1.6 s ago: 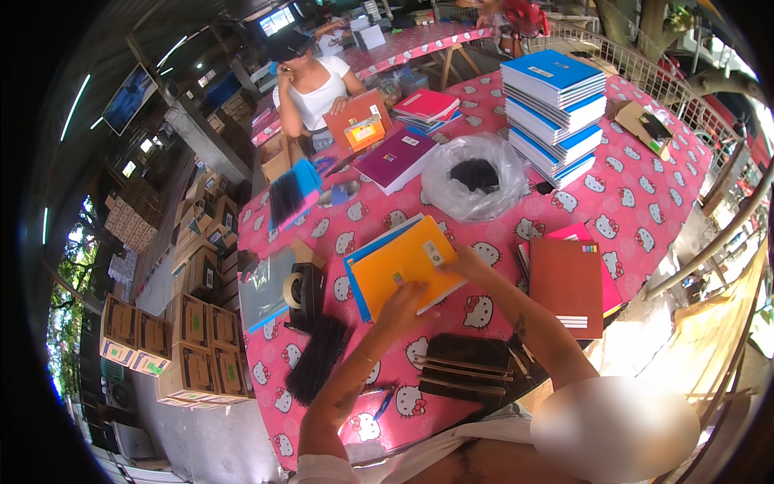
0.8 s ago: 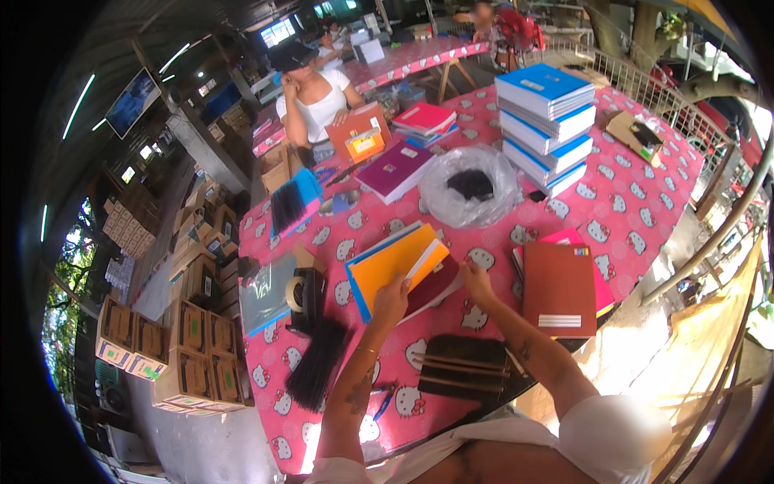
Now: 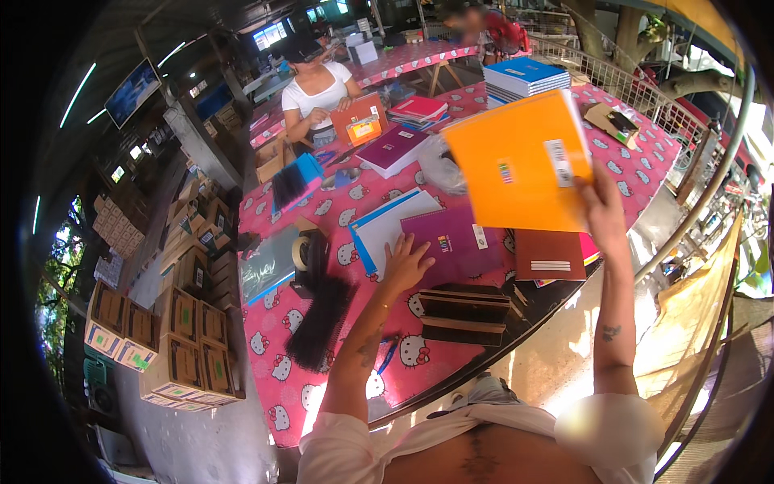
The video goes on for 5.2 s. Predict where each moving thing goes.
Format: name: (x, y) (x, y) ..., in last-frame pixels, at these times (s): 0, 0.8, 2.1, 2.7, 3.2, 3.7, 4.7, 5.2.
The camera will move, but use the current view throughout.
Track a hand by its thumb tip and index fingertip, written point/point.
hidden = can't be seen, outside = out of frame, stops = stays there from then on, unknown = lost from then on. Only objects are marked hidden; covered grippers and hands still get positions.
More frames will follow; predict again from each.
orange notebook: (520, 163) (486, 255) (452, 290) (450, 309) (467, 296) (469, 299) (455, 298) (450, 302)
purple notebook: (451, 243) (412, 239) stops
black spiral binding coil: hidden hidden hidden hidden (377, 321) (367, 330) (387, 306) (393, 297)
left hand: (426, 255)/(419, 241) (438, 266)/(437, 240) (414, 307)/(412, 289) (342, 307)/(336, 299) (393, 319)/(390, 308) (390, 309)/(385, 307) (403, 297)/(402, 286) (440, 328)/(409, 300)
right hand: (575, 184)/(573, 164) (525, 286)/(529, 262) (482, 306)/(498, 283) (472, 306)/(488, 263) (406, 306)/(408, 300) (408, 309)/(411, 303) (433, 290)/(430, 285) (439, 296)/(434, 287)

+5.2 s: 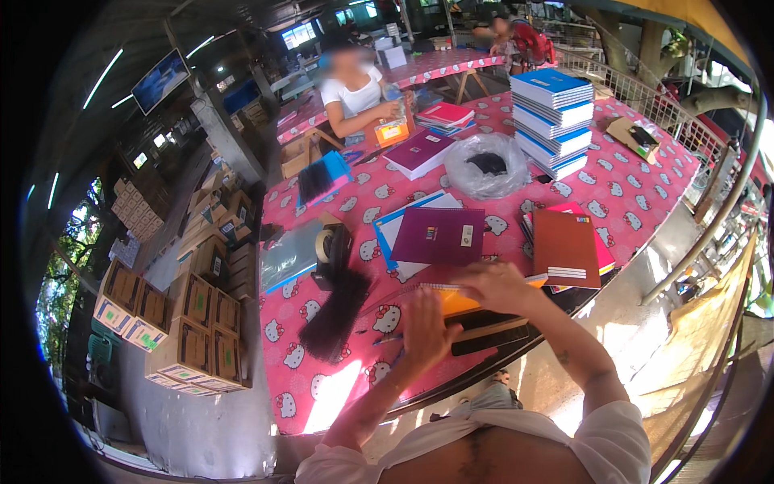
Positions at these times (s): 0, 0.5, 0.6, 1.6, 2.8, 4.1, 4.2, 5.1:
orange notebook: (472, 298) (475, 292) (474, 291) (479, 294) (458, 297) (511, 297) stops
blue-handled pliers: (391, 344) (391, 344) (391, 344) (391, 344) (391, 344) (432, 324) (431, 323) (437, 300)
black spiral binding coil: (417, 289) (450, 281) (439, 284) (458, 279) (458, 279) (510, 283) (514, 280) (519, 282)
left hand: (459, 323)/(432, 293) (452, 286)/(426, 257) (462, 312)/(445, 282) (488, 314)/(466, 283) (518, 308)/(508, 265) (419, 316)/(435, 316) (421, 309)/(437, 309) (434, 301)/(443, 302)
right hand: (462, 291)/(458, 281) (478, 289)/(471, 277) (477, 287)/(469, 275) (504, 288)/(497, 280) (500, 298)/(494, 288) (453, 285)/(454, 276) stops

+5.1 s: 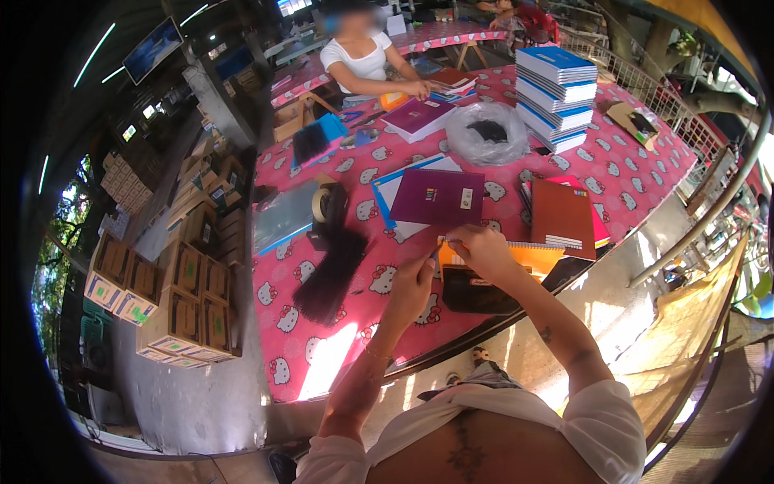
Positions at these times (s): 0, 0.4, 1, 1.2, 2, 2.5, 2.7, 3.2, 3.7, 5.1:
orange notebook: (510, 259) (543, 211) (560, 227) (565, 226) (605, 230) (592, 230) (596, 205) (552, 208) (548, 209) (555, 204)
purple notebook: (438, 197) (438, 197) (438, 197) (438, 197) (438, 197) (438, 197) (438, 197) (438, 197) (438, 197) (477, 196)
notebook stack with brown and pink covers: (564, 218) (564, 218) (564, 218) (569, 217) (624, 203) (610, 206) (605, 159) (552, 207) stops
blue-handled pliers: (433, 260) hidden hidden hidden (396, 302) stops
black spiral binding coil: (514, 244) (583, 190) (591, 225) (590, 213) hidden hidden hidden hidden hidden hidden
left hand: (429, 262)/(438, 264) (401, 295)/(400, 280) (526, 230)/(519, 223) (542, 242)/(532, 244) (567, 222)/(568, 213) (565, 228)/(565, 220) (562, 198)/(559, 193) (527, 201)/(518, 203) (532, 222)/(527, 222) (438, 215)/(417, 186)
right hand: (451, 245)/(450, 238) (572, 190)/(571, 186) (583, 202)/(590, 203) (575, 203)/(582, 204) (613, 252)/(635, 233) (604, 248)/(624, 233) (609, 201)/(616, 192) (547, 187)/(548, 193) (554, 196)/(558, 193) (514, 206)/(506, 196)

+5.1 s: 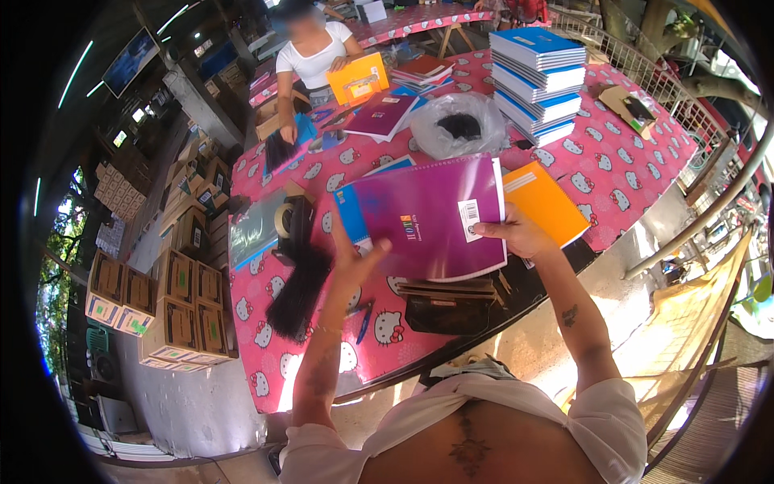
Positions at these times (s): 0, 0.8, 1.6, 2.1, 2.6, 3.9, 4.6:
purple notebook: (429, 220) (455, 278) (428, 282) (447, 276) (450, 272) (432, 272) (433, 267)
black spiral binding coil: hidden hidden hidden (324, 293) (340, 281) (387, 258) (400, 255)
left hand: (389, 239)/(367, 207) (410, 282)/(405, 244) (324, 271)/(317, 261) (358, 291)/(353, 270) (360, 274)/(359, 264) (398, 279)/(368, 246) (406, 265)/(385, 230)
right hand: (477, 226)/(469, 213) (497, 291)/(499, 270) (409, 300)/(415, 256) (383, 270)/(381, 263) (382, 265)/(379, 260) (412, 268)/(408, 262) (426, 263)/(420, 252)

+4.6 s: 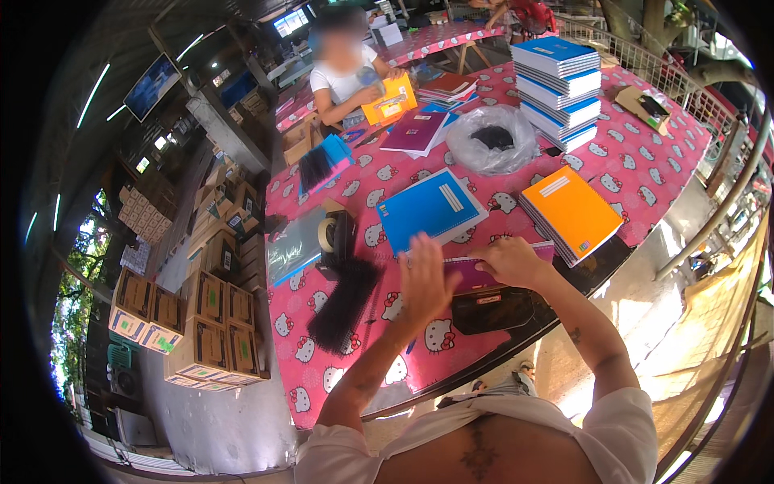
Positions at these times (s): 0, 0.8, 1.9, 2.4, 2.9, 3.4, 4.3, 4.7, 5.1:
purple notebook: (486, 269) (498, 271) (483, 271) (483, 272) (463, 273) (506, 272) (520, 266) stops
blue-handled pliers: (410, 345) (410, 345) (410, 345) (410, 345) (410, 345) (399, 322) (450, 308) stops
black spiral binding coil: (453, 259) (485, 262) (475, 259) (479, 257) (464, 258) (507, 259) (515, 251) stops
left hand: (459, 269)/(438, 235) (485, 281)/(476, 256) (479, 251)/(447, 217) (508, 260)/(483, 221) (532, 307)/(512, 275) (436, 313)/(424, 307) (433, 300)/(449, 293) (435, 296)/(444, 298) (426, 302)/(457, 294)
right hand: (479, 264)/(473, 255) (536, 266)/(543, 222) (507, 271)/(501, 261) (505, 270)/(498, 257) (504, 272)/(498, 255) (489, 330)/(478, 317) (453, 272)/(453, 265) stops

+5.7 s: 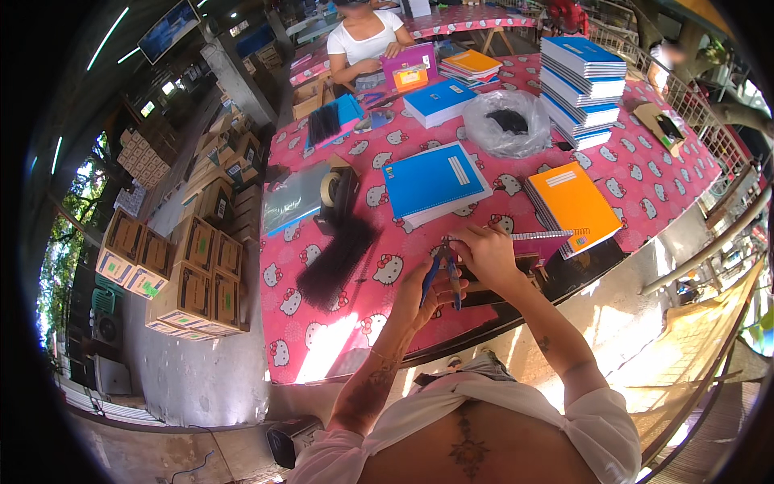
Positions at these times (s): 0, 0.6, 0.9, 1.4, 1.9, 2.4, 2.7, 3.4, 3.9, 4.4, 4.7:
purple notebook: (518, 249) (499, 248) (538, 204) (566, 212) (577, 207) stops
light blue notebook: (433, 180) (433, 180) (433, 180) (433, 180) (433, 180) (435, 174) (505, 211) (485, 247) (492, 255) (502, 251) (497, 248)
blue-handled pliers: (441, 273) (417, 286) (406, 290) (391, 297) (391, 297) (391, 297) (391, 297) (391, 297) (391, 297) (391, 297) hidden
black spiral binding coil: (520, 236) (500, 236) (528, 167) (593, 196) hidden hidden hidden hidden hidden hidden hidden
left hand: (427, 258)/(449, 257) (424, 265)/(412, 247) (520, 190)/(518, 172) (553, 213)/(539, 198) (505, 203)/(502, 182) (435, 201)/(438, 192) (505, 170)/(505, 160) (486, 252)/(495, 223) (405, 258)/(399, 240) (403, 252)/(401, 240) (414, 258)/(413, 246)
right hand: (455, 246)/(456, 237) (600, 195)/(607, 178) (602, 225)/(606, 213) (606, 226)/(605, 219) (612, 221)/(617, 209) (504, 282)/(504, 245) (539, 234)/(537, 220) (515, 265)/(524, 239) (520, 264)/(529, 242) (435, 268)/(431, 241) (433, 249)/(433, 239)

